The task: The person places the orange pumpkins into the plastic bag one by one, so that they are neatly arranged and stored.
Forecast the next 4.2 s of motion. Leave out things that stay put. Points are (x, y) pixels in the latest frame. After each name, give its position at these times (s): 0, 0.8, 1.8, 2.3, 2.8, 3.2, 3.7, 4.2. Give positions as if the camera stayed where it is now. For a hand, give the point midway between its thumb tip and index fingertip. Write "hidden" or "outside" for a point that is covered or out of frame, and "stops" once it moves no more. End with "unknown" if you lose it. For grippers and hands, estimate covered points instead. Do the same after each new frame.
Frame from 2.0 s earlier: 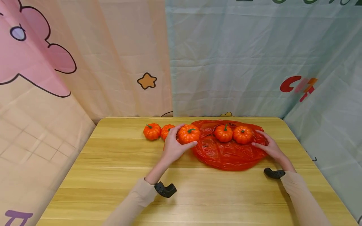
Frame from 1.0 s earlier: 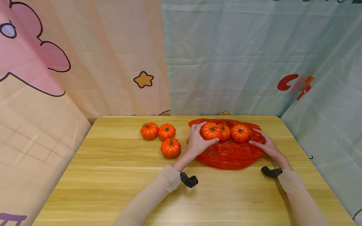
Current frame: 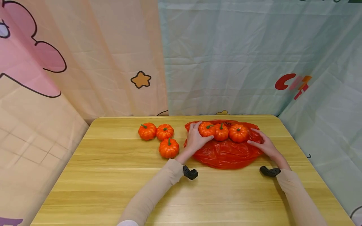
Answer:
left hand: (207, 128) (203, 131) (201, 132) (199, 131) (188, 132) (176, 136) (168, 144) (169, 147)

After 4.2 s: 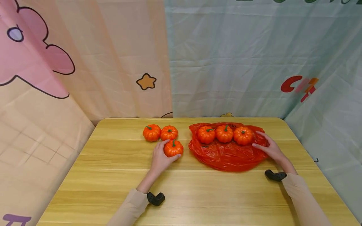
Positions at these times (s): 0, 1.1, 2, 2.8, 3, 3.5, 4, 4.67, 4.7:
small orange pumpkin: (174, 149) (175, 150) (176, 151) (194, 144) (202, 143) (224, 142) (240, 144) (244, 150) (244, 150)
left hand: (173, 148) (174, 149) (175, 151) (193, 144) (201, 143) (223, 141) (240, 143) (245, 150) (245, 150)

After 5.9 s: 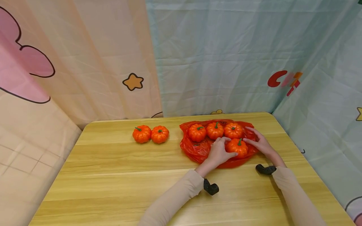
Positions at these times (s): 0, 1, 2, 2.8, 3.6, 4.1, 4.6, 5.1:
left hand: (234, 147) (232, 145) (197, 144) (160, 137) (136, 131) stops

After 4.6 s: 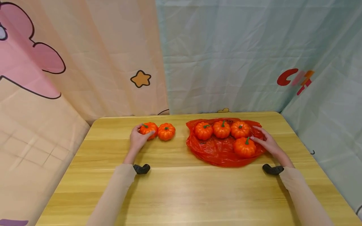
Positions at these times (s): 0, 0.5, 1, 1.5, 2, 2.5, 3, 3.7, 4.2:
small orange pumpkin: (148, 131) (148, 131) (148, 132) (148, 134) (147, 135) (148, 136) (161, 130) (190, 126) (208, 130)
left hand: (146, 128) (145, 128) (145, 130) (145, 133) (144, 133) (146, 134) (160, 128) (190, 124) (209, 128)

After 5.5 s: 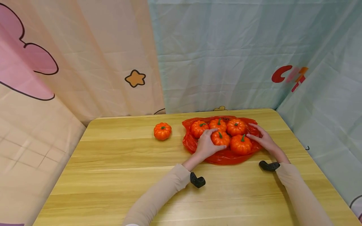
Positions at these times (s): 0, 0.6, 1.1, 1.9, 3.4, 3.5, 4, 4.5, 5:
left hand: (222, 138) (220, 140) (219, 142) (218, 143) (184, 135) (179, 134) (159, 130) (160, 128) (162, 129)

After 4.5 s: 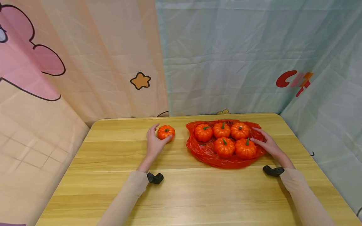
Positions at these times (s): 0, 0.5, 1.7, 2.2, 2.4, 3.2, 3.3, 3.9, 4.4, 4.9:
small orange pumpkin: (166, 133) (166, 133) (167, 133) (167, 134) (168, 133) (177, 131) (179, 130) (198, 130) (206, 135) (205, 141)
left hand: (164, 130) (165, 131) (166, 132) (167, 132) (167, 131) (176, 129) (178, 128) (199, 128) (207, 134) (207, 139)

